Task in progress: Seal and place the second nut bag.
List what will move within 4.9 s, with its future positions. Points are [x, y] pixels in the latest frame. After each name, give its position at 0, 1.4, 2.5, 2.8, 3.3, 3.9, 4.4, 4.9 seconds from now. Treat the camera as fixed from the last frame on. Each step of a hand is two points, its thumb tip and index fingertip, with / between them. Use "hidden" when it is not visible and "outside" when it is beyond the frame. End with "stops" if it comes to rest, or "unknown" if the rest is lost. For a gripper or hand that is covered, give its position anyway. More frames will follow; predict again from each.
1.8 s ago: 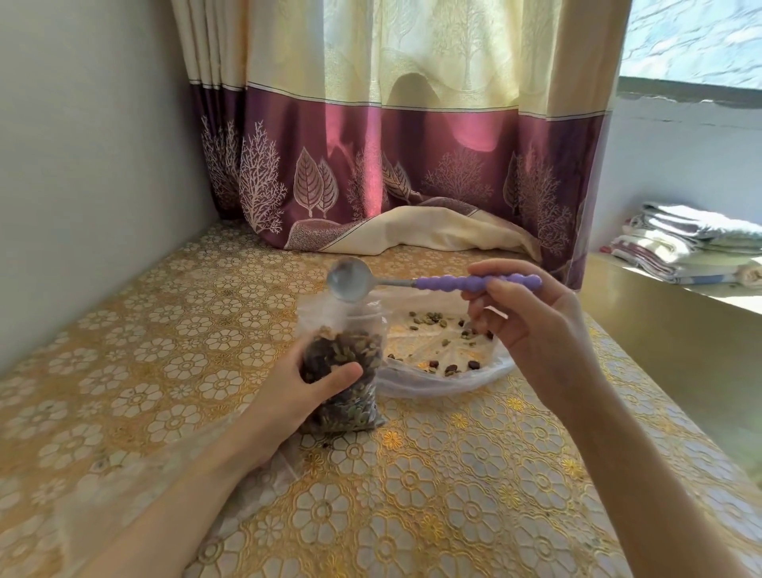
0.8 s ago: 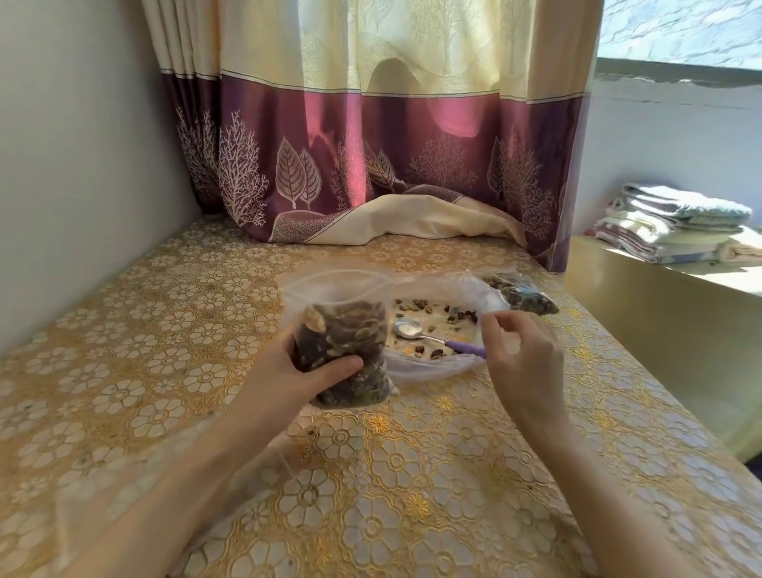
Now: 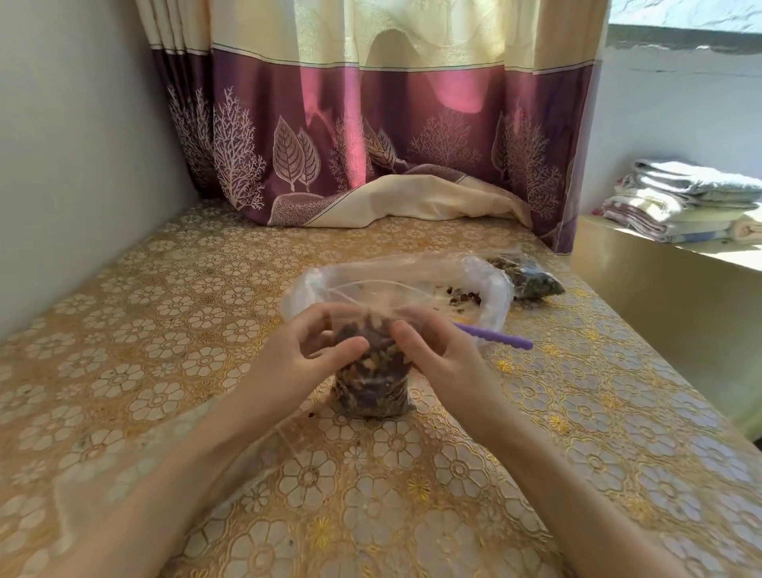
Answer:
small clear zip bag full of nuts: [370, 358] [376, 382] [378, 377] [379, 377] [380, 378] stops
left hand: [370, 341]/[370, 314] [366, 324]/[362, 334] [331, 313]/[340, 310] [338, 310]/[347, 316] [348, 318]/[355, 317] [362, 317]/[365, 318] [375, 326]/[375, 323] [390, 327]/[390, 323]
right hand: [389, 325]/[377, 315] [407, 325]/[385, 329] [439, 318]/[425, 318] [427, 314]/[425, 323] [422, 314]/[422, 318] [409, 320]/[406, 323] [400, 323]/[395, 324] [389, 328]/[388, 328]

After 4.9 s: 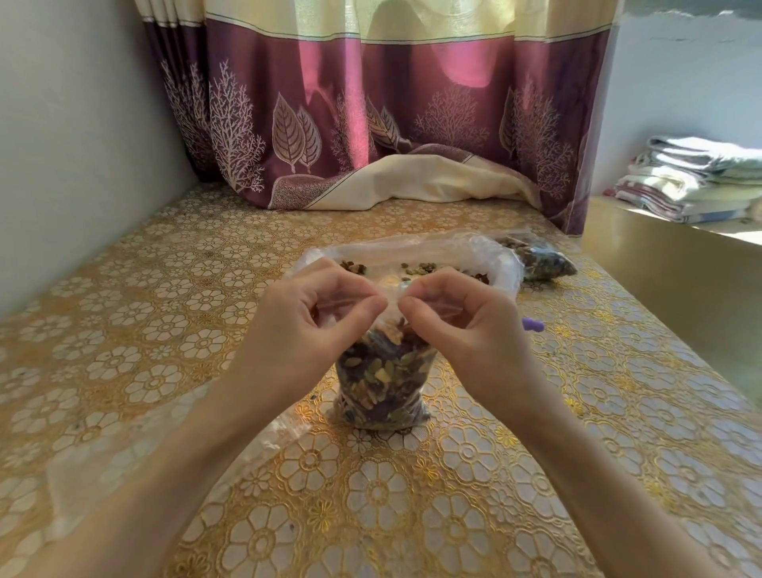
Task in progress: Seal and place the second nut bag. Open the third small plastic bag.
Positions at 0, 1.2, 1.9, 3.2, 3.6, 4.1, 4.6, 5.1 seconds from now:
small clear zip bag full of nuts: [383, 360] [393, 361] [396, 344] [583, 281] [600, 303] stops
small clear zip bag: [167, 459] [167, 459] [167, 459] [167, 459] [167, 459] [167, 459] [128, 488] [146, 462]
left hand: [395, 300]/[394, 298] [372, 308]/[369, 307] [388, 359]/[374, 307] [343, 343]/[323, 281] [341, 335]/[327, 281] [255, 279]/[266, 275] [246, 387]/[233, 376] [251, 340]/[250, 346]
right hand: [394, 304]/[392, 303] [408, 306]/[413, 304] [442, 285]/[441, 287] [561, 287]/[589, 273] [523, 263]/[546, 235] [228, 421]/[252, 364] [248, 400]/[256, 364] [269, 372]/[269, 347]

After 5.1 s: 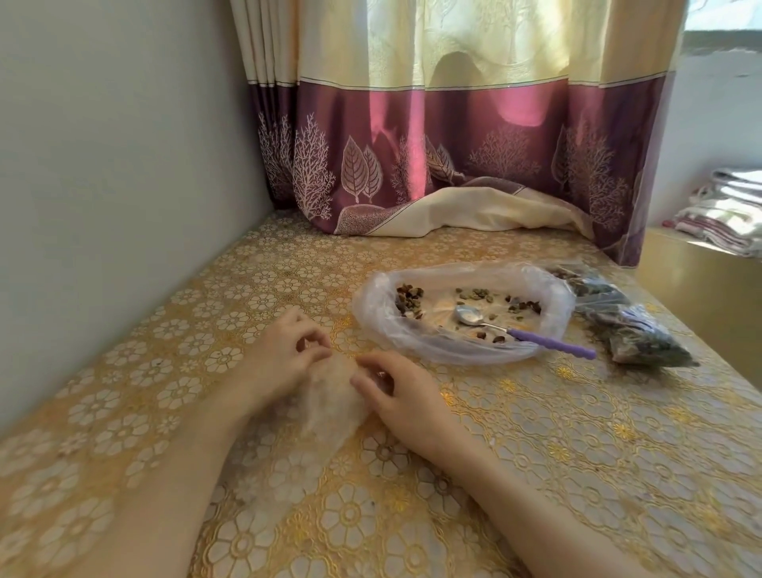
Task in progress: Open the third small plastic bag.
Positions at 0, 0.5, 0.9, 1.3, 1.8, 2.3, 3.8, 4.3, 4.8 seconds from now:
small clear zip bag: [304, 423] [358, 399] [382, 323] [387, 303] [383, 306] [382, 308] [392, 338] [401, 332] [400, 328]
left hand: [331, 348]/[333, 353] [372, 329]/[374, 325] [406, 324]/[396, 327] [389, 330]/[404, 318] [383, 329]/[392, 326] [389, 336]/[398, 334] [415, 405]/[409, 289] [383, 341]/[342, 279] [363, 333]/[348, 304]
right hand: [349, 375]/[347, 355] [391, 347]/[387, 351] [388, 342]/[383, 338] [397, 335]/[392, 315] [386, 343]/[387, 320] [395, 340]/[385, 329] [414, 348]/[412, 345] [436, 341]/[442, 338] [442, 322]/[453, 319]

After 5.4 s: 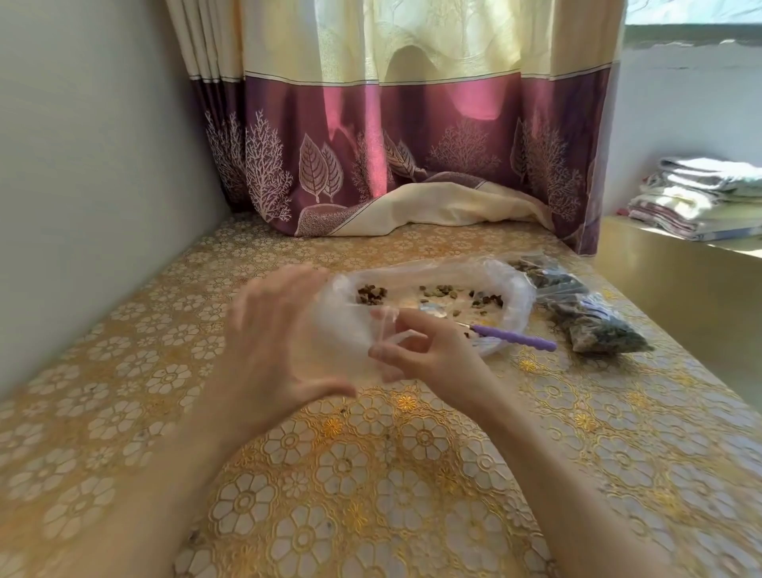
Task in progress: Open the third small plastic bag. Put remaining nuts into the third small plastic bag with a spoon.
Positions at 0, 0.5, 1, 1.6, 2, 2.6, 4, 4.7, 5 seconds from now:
metal spoon with purple handle: [483, 330] [483, 330] [488, 329] [467, 287] [420, 265] [409, 282] [426, 255] [403, 283] [414, 282]
small clear zip bag: [331, 343] [329, 355] [312, 348] [305, 321] [309, 316] [307, 320] [291, 305] [296, 315] [310, 318]
left hand: [364, 393]/[322, 268] [379, 384]/[360, 319] [363, 359]/[333, 308] [342, 325]/[317, 294] [344, 326]/[314, 285] [347, 329]/[318, 281] [326, 291]/[304, 277] [327, 298]/[306, 286] [341, 311]/[301, 278]
right hand: [367, 351]/[364, 323] [360, 344]/[364, 329] [510, 319]/[537, 312] [490, 274]/[492, 287] [441, 262]/[440, 271] [446, 279]/[439, 289] [457, 242]/[446, 260] [434, 266]/[426, 287] [451, 269]/[439, 288]

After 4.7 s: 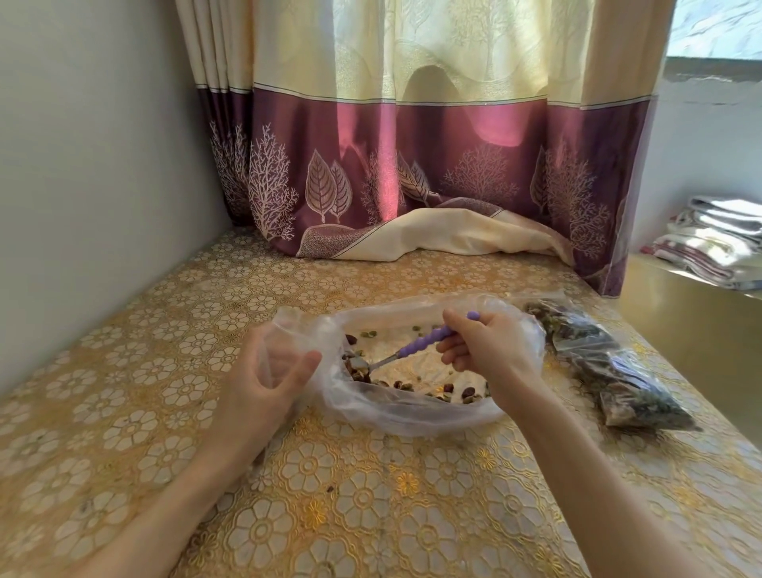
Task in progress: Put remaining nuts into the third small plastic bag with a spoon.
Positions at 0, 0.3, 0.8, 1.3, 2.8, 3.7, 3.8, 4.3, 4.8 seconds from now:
metal spoon with purple handle: [412, 348] [425, 346] [401, 308] [400, 287] [447, 346] [397, 309] [409, 304] [509, 326] [506, 352]
small clear zip bag: [283, 367] [299, 371] [301, 377] [285, 372] [327, 379] stops
left hand: [320, 351]/[299, 329] [335, 370]/[293, 318] [334, 371]/[304, 329] [315, 354]/[297, 339] [360, 407]/[333, 331] [363, 415]/[323, 337] stops
right hand: [446, 313]/[437, 339] [465, 316]/[452, 343] [450, 268]/[437, 300] [453, 256]/[439, 275] [488, 310]/[479, 332] [445, 264]/[435, 286] [463, 258]/[451, 281] [555, 280]/[541, 303] [534, 291]/[525, 320]

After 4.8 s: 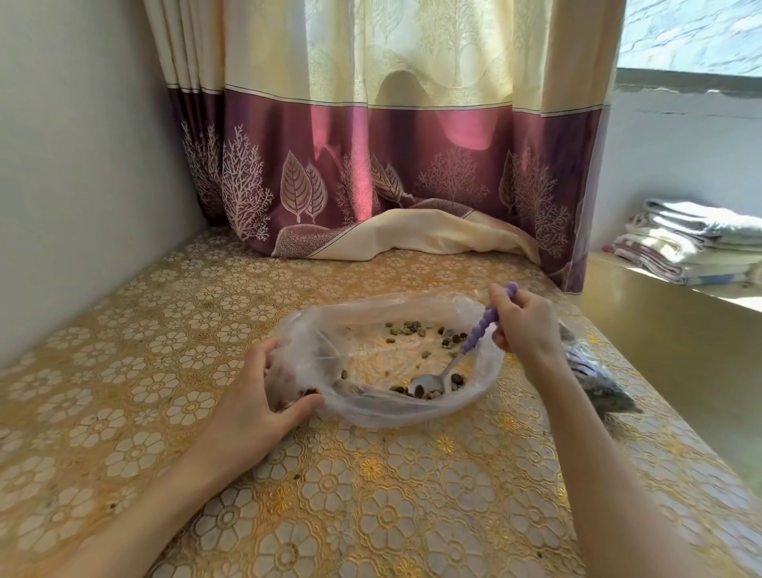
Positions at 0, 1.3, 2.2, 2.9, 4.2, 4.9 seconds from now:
metal spoon with purple handle: [468, 344] [362, 307] [460, 323] [410, 355] [359, 300] [418, 326]
small clear zip bag: [295, 372] [293, 376] [292, 375] [293, 375] [289, 380] [243, 360]
left hand: [326, 404]/[288, 331] [327, 402]/[293, 334] [320, 394]/[290, 336] [321, 394]/[293, 337] [321, 395]/[295, 352] [249, 333]/[256, 328]
right hand: [494, 286]/[485, 313] [406, 253]/[395, 287] [491, 264]/[478, 299] [443, 304]/[433, 332] [400, 265]/[388, 283] [443, 274]/[431, 308]

